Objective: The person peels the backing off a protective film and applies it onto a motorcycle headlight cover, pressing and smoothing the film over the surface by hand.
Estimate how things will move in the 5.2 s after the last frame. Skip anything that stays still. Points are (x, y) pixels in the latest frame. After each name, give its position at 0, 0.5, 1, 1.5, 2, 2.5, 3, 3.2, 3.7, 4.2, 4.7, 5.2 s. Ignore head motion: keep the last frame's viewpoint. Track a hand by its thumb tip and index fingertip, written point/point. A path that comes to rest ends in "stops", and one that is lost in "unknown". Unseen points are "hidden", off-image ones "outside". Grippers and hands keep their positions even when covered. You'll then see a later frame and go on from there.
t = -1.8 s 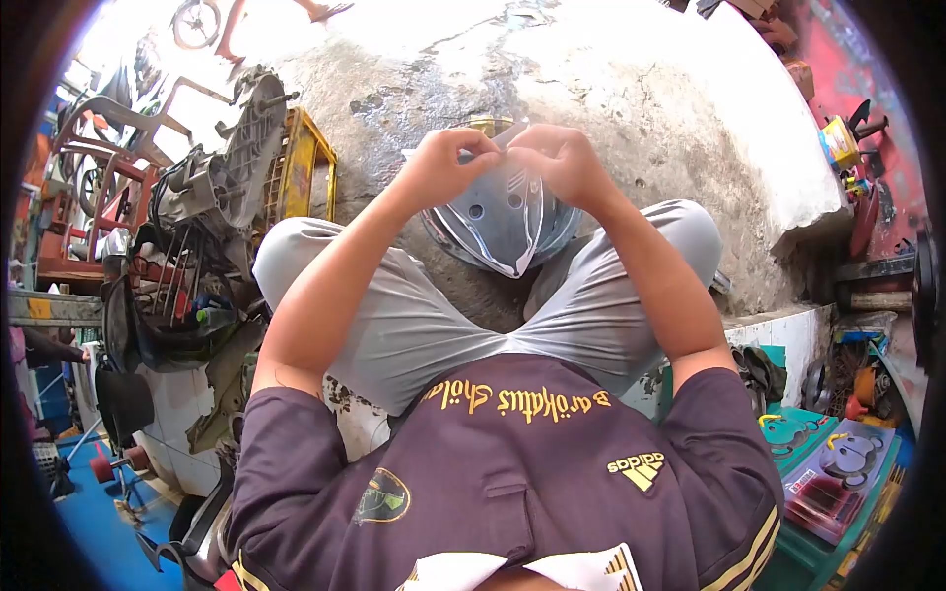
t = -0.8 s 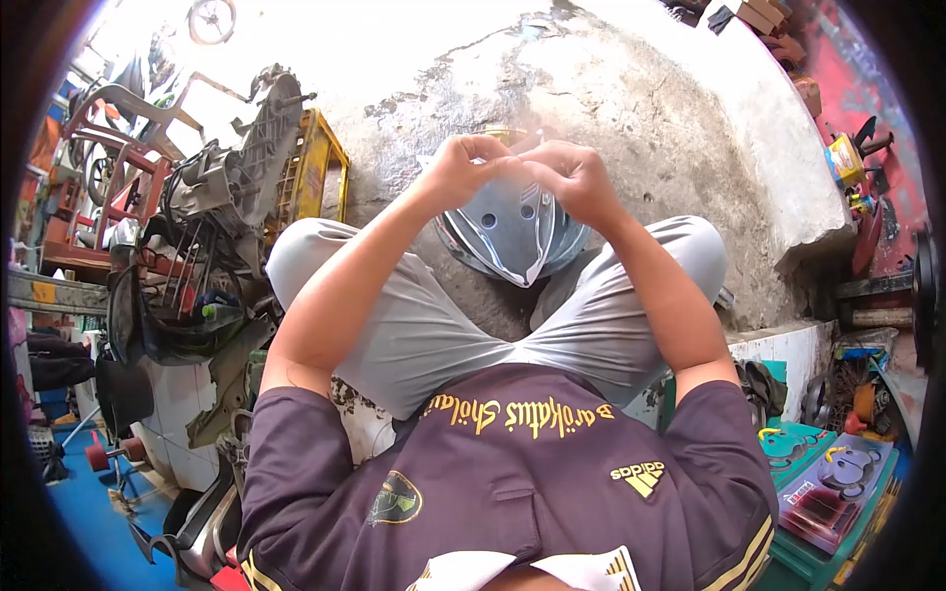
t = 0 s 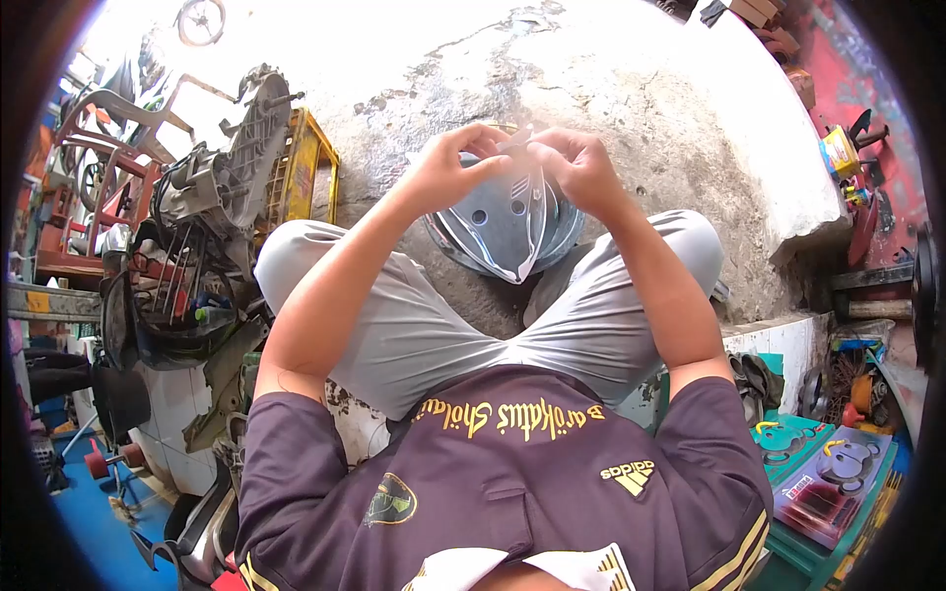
small dark piece of film: (517, 143) (515, 155) (515, 156) (509, 165) (504, 176) (520, 164) (522, 160) (523, 158) (526, 154) (519, 165) (523, 162) (527, 159)
left hand: (505, 159)/(505, 153) (507, 166)/(502, 164) (503, 169)/(500, 166) (496, 173)/(494, 168) (495, 190)/(493, 183) (513, 175)/(505, 174) (515, 159)/(513, 158) (512, 160)/(514, 161) (505, 167)/(500, 159) (507, 174)/(504, 168) (498, 195)/(501, 187) (519, 172)/(517, 173)
right hand: (534, 150)/(525, 150) (524, 163)/(516, 163) (528, 159)/(521, 163) (519, 170)/(517, 167) (512, 190)/(512, 187) (526, 173)/(519, 172) (533, 152)/(528, 166) (532, 152)/(527, 166) (533, 160)/(528, 172) (529, 169)/(526, 171) (523, 192)/(523, 192) (534, 167)/(526, 178)

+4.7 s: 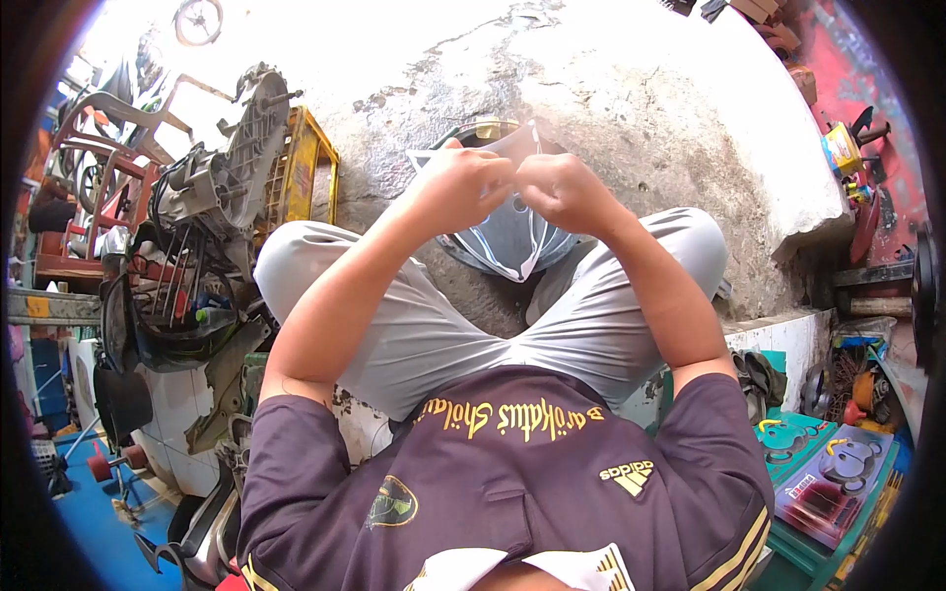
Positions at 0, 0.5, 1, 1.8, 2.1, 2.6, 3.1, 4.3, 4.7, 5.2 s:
small dark piece of film: (526, 160) (530, 157) (485, 131) (486, 115) (473, 131) (486, 126) (486, 149) (487, 174) (487, 169) (488, 166)
left hand: (501, 193)/(504, 185) (522, 171)/(520, 171) (482, 131)/(476, 136) (486, 124)/(483, 117) (468, 140)/(467, 132) (481, 134)/(478, 129) (474, 153)/(478, 148) (476, 180)/(478, 176) (477, 175)/(477, 171) (478, 174)/(479, 165)
right hand: (526, 191)/(526, 190) (538, 165)/(529, 176) (612, 105)/(594, 105) (575, 97)/(560, 93) (546, 135)/(534, 136) (523, 169)/(515, 164) (542, 168)/(538, 165) (538, 173)/(545, 175) (541, 164)/(545, 167) (537, 154)/(539, 154)

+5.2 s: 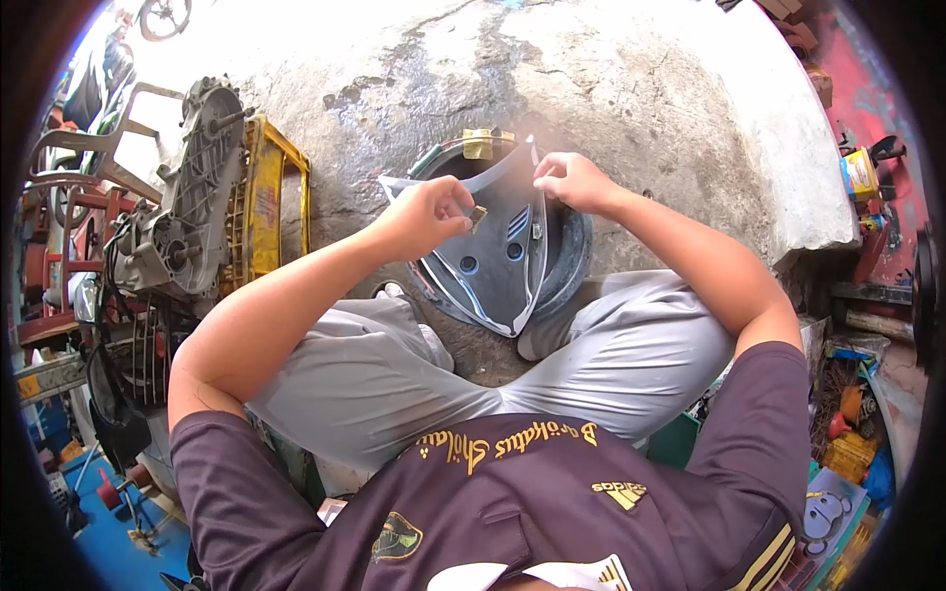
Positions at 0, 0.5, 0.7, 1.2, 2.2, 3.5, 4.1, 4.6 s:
small dark piece of film: (477, 216) (484, 194) (486, 191) (483, 176) (475, 166) stops
left hand: (465, 228)/(466, 212) (476, 206)/(468, 177) (477, 206)/(469, 178) (478, 197)/(470, 192) (469, 162)/(475, 172) (469, 170)/(467, 170) (471, 166)/(470, 164) (473, 166)/(470, 162)
right hand: (537, 187)/(538, 185) (496, 197)/(489, 186) (497, 195)/(492, 187) (496, 178)/(495, 175) (493, 173)/(482, 167) (492, 173)/(492, 170) (493, 161)/(491, 159) (488, 166)/(488, 162)

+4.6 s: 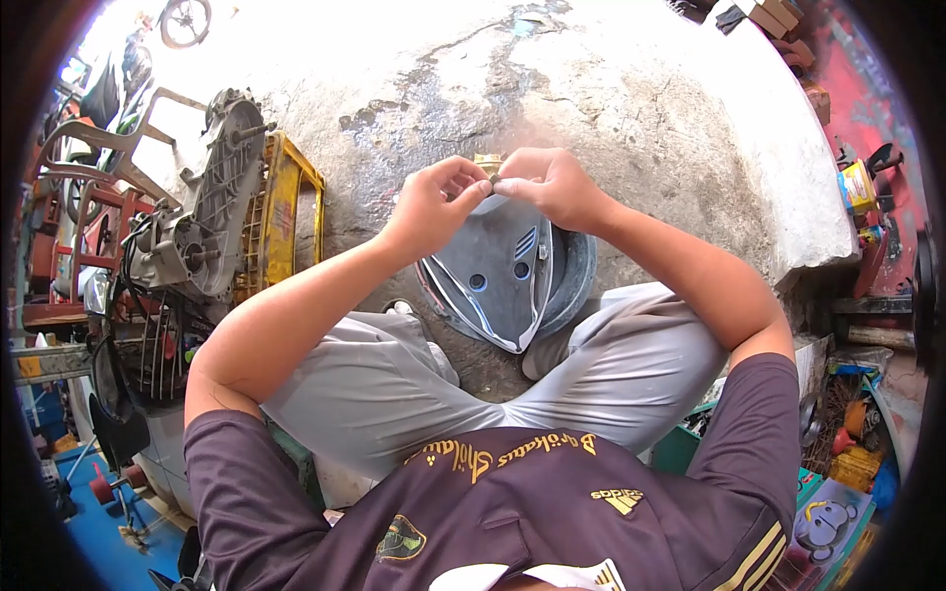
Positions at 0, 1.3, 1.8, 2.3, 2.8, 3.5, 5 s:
small dark piece of film: (492, 185) (492, 182) (489, 182) (487, 172) (486, 166) (491, 167) (497, 182)

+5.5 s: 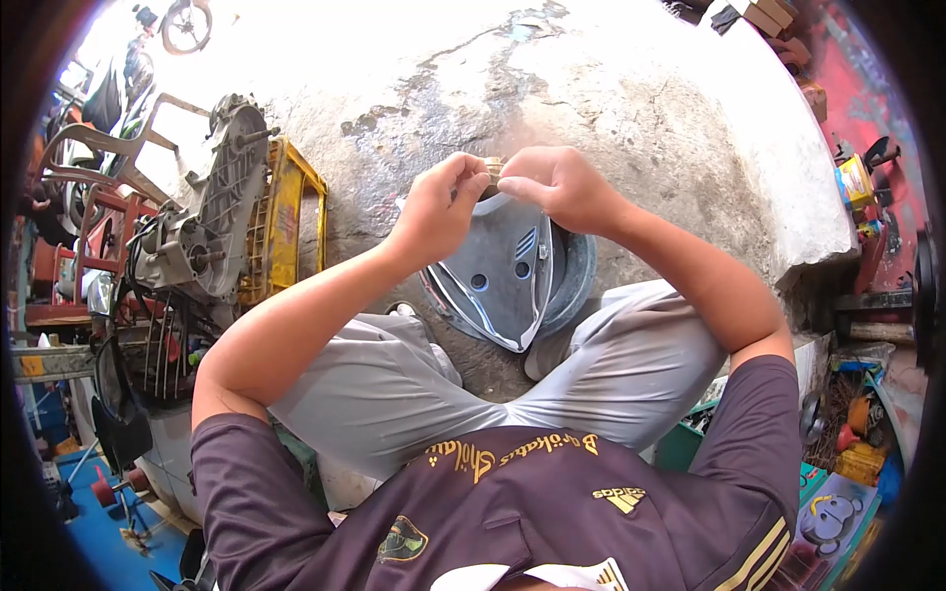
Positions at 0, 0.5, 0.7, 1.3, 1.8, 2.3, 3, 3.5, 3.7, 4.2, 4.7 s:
left hand: (484, 179)/(481, 177) (487, 185)/(489, 184) (487, 184)/(489, 183) (492, 190)/(491, 179) (489, 188)/(488, 179) (493, 193)/(488, 189) (490, 184)/(484, 188) (495, 194)/(492, 194) (492, 188)/(488, 188) (496, 195)/(489, 194) (495, 189)/(489, 185)

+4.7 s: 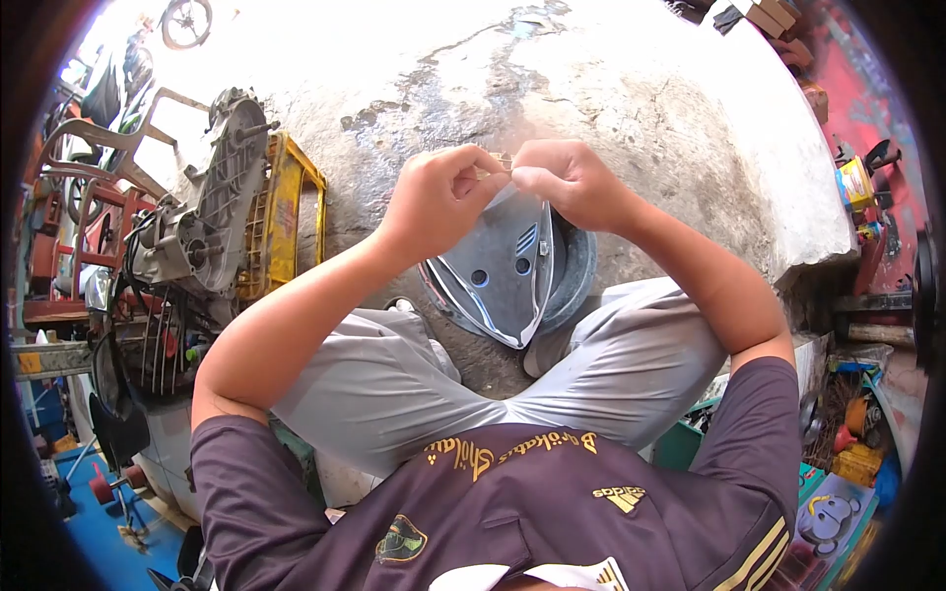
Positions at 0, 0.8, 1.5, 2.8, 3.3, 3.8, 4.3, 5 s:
small dark piece of film: (508, 171) (496, 155) (503, 161) hidden hidden hidden hidden hidden
left hand: (498, 184)/(492, 180) (491, 157)/(493, 161) (491, 168)/(489, 166) (480, 193)/(482, 165) (513, 242)/(528, 203) stops
right hand: (522, 176)/(517, 183) (506, 159)/(499, 157) (512, 171)/(508, 171) (572, 138)/(566, 143) (544, 160)/(545, 162) stops

